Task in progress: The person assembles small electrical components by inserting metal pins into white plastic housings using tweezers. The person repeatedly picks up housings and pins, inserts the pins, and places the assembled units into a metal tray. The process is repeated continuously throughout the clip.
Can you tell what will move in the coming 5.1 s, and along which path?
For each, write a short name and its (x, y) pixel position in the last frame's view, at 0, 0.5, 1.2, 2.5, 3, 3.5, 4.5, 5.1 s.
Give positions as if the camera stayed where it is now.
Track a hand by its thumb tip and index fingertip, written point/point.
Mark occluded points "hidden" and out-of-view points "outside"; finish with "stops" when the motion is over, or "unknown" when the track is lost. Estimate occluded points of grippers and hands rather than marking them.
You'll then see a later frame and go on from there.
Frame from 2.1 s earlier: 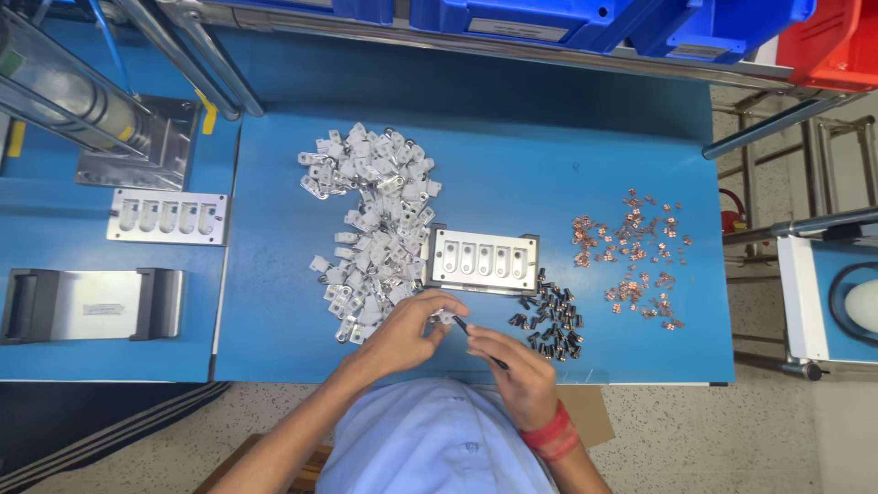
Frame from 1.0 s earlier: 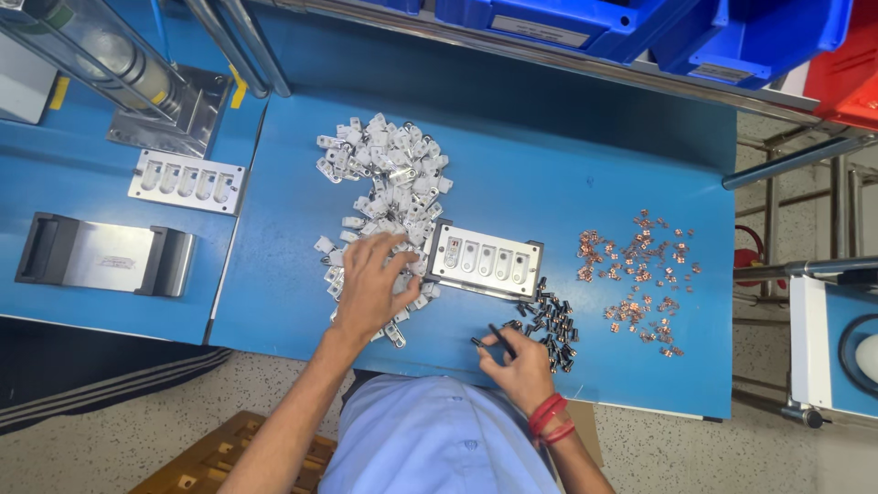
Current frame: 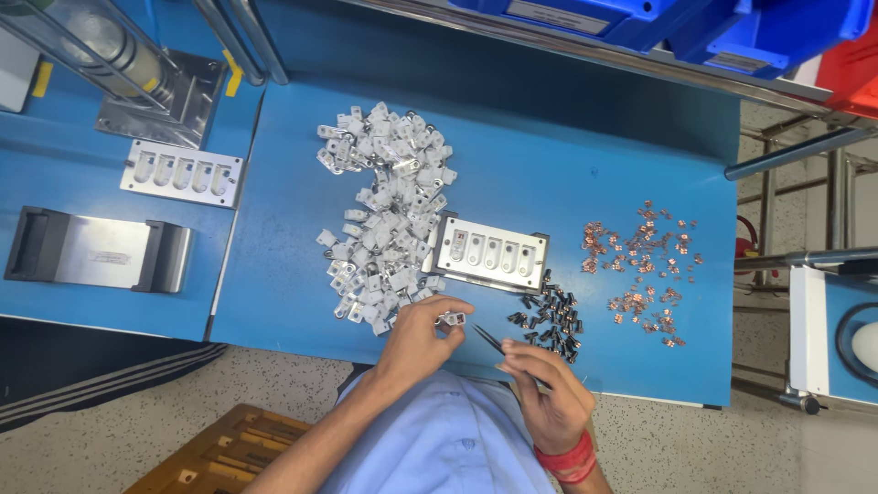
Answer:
black tweezers: (499, 349) (518, 336) (570, 341) (510, 342) (500, 335) (509, 344) (585, 347) (548, 332)
white plastic housing: (451, 320) (456, 274) (475, 254) stops
white plastic housing: hidden hidden hidden (443, 313) (455, 329) (452, 318) (492, 258) (492, 258)
white plastic housing: hidden hidden hidden hidden (445, 294) (445, 294) hidden (470, 300)
left hand: (458, 328)/(470, 306) (462, 289)/(467, 268) (492, 269)/(485, 237) (451, 326)/(452, 300) (466, 335)/(475, 314) (470, 329)/(479, 305) (487, 280)/(489, 255) (477, 304)/(476, 277)
right hand: (506, 363)/(510, 356) (515, 345)/(521, 332) (557, 332)/(552, 320) (485, 338)/(484, 327) (484, 343)/(484, 332) (507, 351)/(508, 340) (572, 343)/(567, 329) (531, 326)/(544, 320)

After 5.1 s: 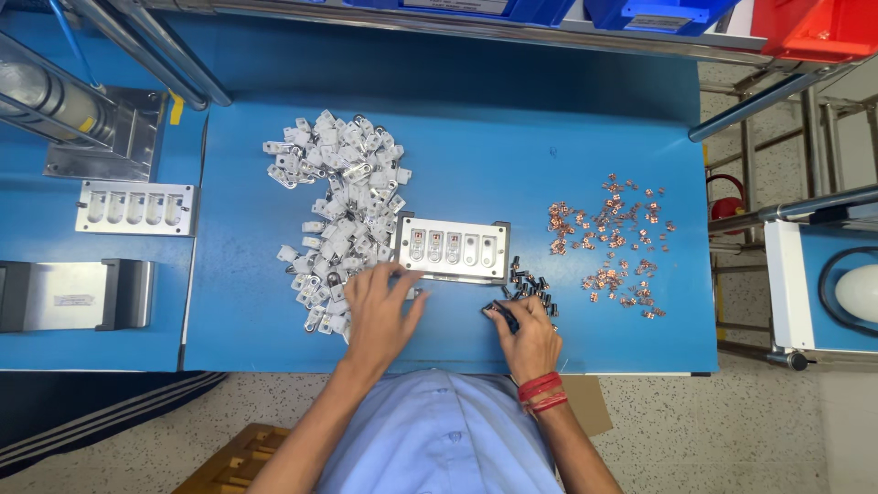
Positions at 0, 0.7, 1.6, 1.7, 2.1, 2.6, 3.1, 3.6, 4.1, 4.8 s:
black tweezers: (506, 317) (472, 341) (448, 333) (449, 329) (413, 337) (357, 363) (395, 354) (424, 350) (413, 361) (427, 352)
white plastic housing: (416, 294) (415, 318) (398, 328) (381, 335) (314, 361) (296, 372) (346, 367) (364, 363) (365, 359) (396, 361)
small black metal pin: (487, 310) (440, 328) (382, 350) (377, 352) (355, 361) (338, 363) (360, 360) hidden hidden hidden
left hand: (425, 297)/(420, 270) (430, 322)/(430, 299) (405, 333)/(412, 315) (393, 339)/(396, 321) (332, 361)/(332, 347) (315, 378)/(314, 355) (368, 395)/(364, 346) (385, 360)/(390, 345) (387, 367)/(386, 342) (404, 398)/(397, 331)
right hand: (488, 313)/(502, 306) (445, 338)/(452, 331) (425, 333)/(430, 324) (430, 330)/(436, 320) (397, 343)/(399, 327) (340, 372)/(346, 358) (368, 368)/(372, 352) (413, 358)/(410, 347) (415, 365)/(410, 361) (401, 375)/(407, 348)

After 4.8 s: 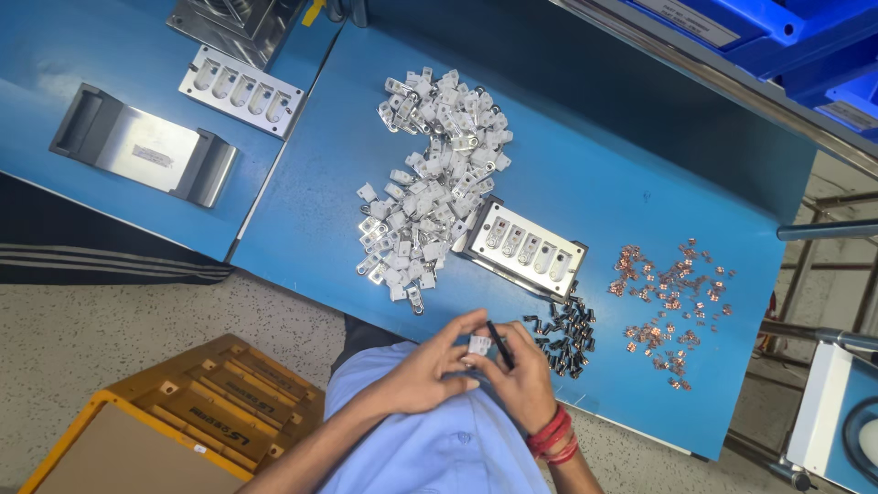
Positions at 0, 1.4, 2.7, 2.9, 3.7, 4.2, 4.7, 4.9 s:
black tweezers: (501, 346) (501, 343) (512, 326) (515, 329) (528, 343) (525, 368) (548, 353) (578, 347)
white plastic housing: (479, 346) (548, 260) stops
white plastic housing: hidden (454, 304) (470, 326) (472, 313) (480, 337) (472, 327) (489, 311) (547, 331)
left hand: (476, 384)/(487, 317) (453, 314)/(463, 292) (464, 335)/(484, 316) (472, 320)/(487, 299) (488, 354)/(501, 333) (484, 339)/(496, 322) (495, 343)/(517, 298) (528, 369)/(545, 309)
right hand: (469, 359)/(481, 334) (478, 337)/(476, 320) (475, 334)/(487, 325) (481, 333)/(494, 317) (494, 347)/(508, 334) (511, 371)/(529, 364) (526, 349)/(534, 328) (543, 341)/(562, 323)

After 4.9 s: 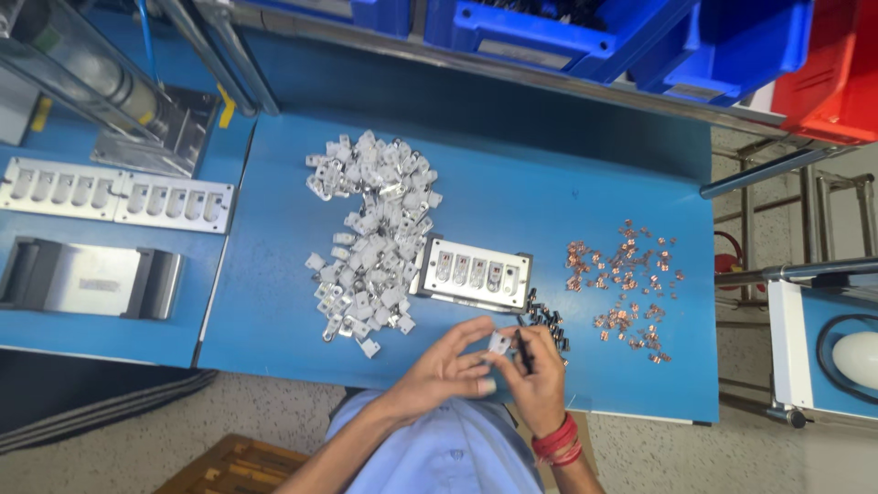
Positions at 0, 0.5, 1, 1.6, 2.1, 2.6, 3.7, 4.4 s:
black tweezers: (523, 351) (531, 279) (500, 278) (354, 275) (169, 238) hidden (544, 342) (490, 348)
five-slot metal tray: (477, 273) (468, 269) (441, 257) (271, 267) (96, 292) (83, 281) (83, 281) hidden
five-slot metal tray: (174, 203) (174, 203) (174, 203) (174, 203) (174, 203) (197, 228) (482, 272) (482, 272)
white plastic housing: (444, 266) (444, 266) (395, 249) (165, 258) outside outside hidden hidden
white plastic housing: (461, 270) (461, 270) (415, 254) (194, 264) outside outside hidden hidden
white plastic housing: (477, 273) (477, 273) (435, 259) (219, 270) (10, 299) (2, 280) hidden hidden
white plastic housing: (494, 277) (494, 277) (459, 264) (277, 273) (100, 293) (96, 280) (96, 280) hidden
white plastic housing: (499, 344) (503, 274) (477, 266) (304, 276) (125, 293) (118, 282) (118, 282) hidden
left hand: (479, 385)/(484, 325) (467, 285)/(464, 276) (429, 277)/(427, 265) (212, 288)/(224, 271) (37, 317)/(71, 310) (242, 378)/(238, 361) (416, 350)/(417, 322) (437, 335)/(437, 305)
right hand: (491, 355)/(503, 333) (500, 290)/(519, 260) (465, 284)/(481, 252) (326, 290)/(332, 248) (147, 260)/(157, 223) (188, 256)/(219, 214) (520, 341)/(528, 327) (461, 349)/(466, 340)

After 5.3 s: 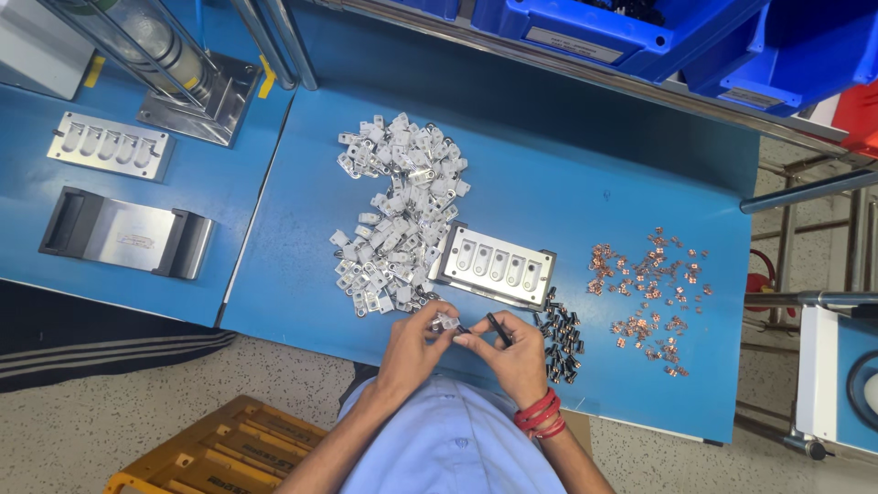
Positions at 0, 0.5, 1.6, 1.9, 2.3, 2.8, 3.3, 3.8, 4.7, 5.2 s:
black tweezers: (499, 331) (493, 341) (588, 356) (557, 360) (541, 356) (512, 343) (505, 354) (536, 351) (537, 356) (513, 358)
white plastic housing: (446, 322) (447, 329) (472, 251) stops
white plastic housing: hidden hidden (481, 305) (477, 311) (471, 319) (470, 331) (472, 330) (491, 257) stops
white plastic housing: hidden hidden hidden hidden hidden hidden hidden hidden (487, 328) (466, 332)
left hand: (454, 330)/(455, 314) (456, 339)/(466, 301) (478, 259)/(479, 227) (477, 332)/(483, 300) (477, 343)/(481, 311) (473, 340)/(487, 316) (474, 345)/(492, 323) (498, 267)/(500, 237) (498, 346)/(503, 314) (470, 342)/(483, 321)
right hand: (462, 340)/(476, 334) (481, 347)/(482, 337) (573, 353)/(576, 341) (537, 354)/(550, 347) (520, 345)/(532, 341) (488, 341)/(491, 330) (498, 361)/(501, 350) (535, 360)/(541, 349) (510, 352)/(507, 347) (518, 374)/(522, 367)

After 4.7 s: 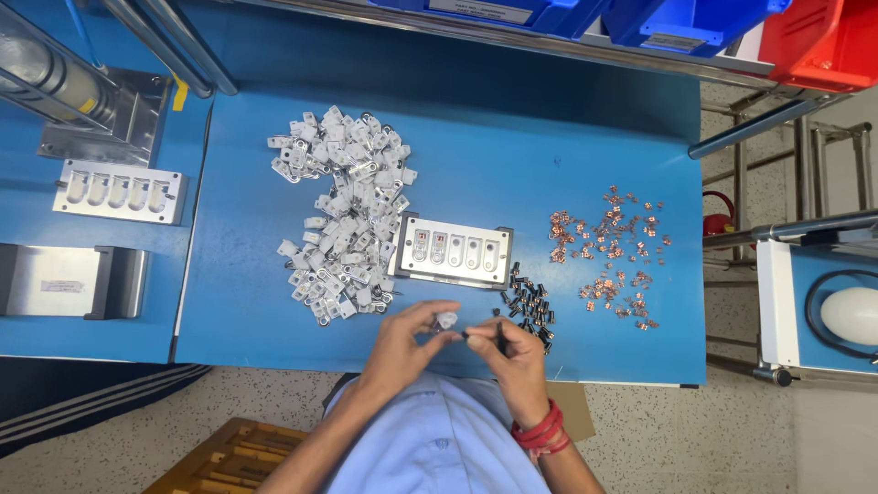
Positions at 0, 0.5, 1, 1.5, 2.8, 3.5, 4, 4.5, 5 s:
black tweezers: (501, 339) (471, 348) (476, 344) (540, 336) (452, 341) (479, 329) (478, 336) (478, 340) (474, 354)
white plastic housing: (446, 320) (427, 327) (432, 297) (453, 248) stops
white plastic housing: hidden hidden hidden hidden (362, 277) (434, 335) (436, 335) (431, 330) (440, 330)
left hand: (457, 337)/(459, 303) (431, 338)/(441, 314) (441, 306)/(444, 285) (425, 259)/(418, 230) (363, 285)/(351, 259) (440, 358)/(450, 322) (445, 363)/(453, 325) (444, 337)/(452, 318) (442, 345)/(461, 320)
right hand: (473, 340)/(470, 335) (479, 363)/(481, 356) (477, 356)/(479, 345) (525, 331)/(519, 316) (428, 338)/(426, 327) (443, 346)/(458, 333) (447, 340)/(452, 339) (467, 344)/(466, 334) (470, 360)/(470, 353)

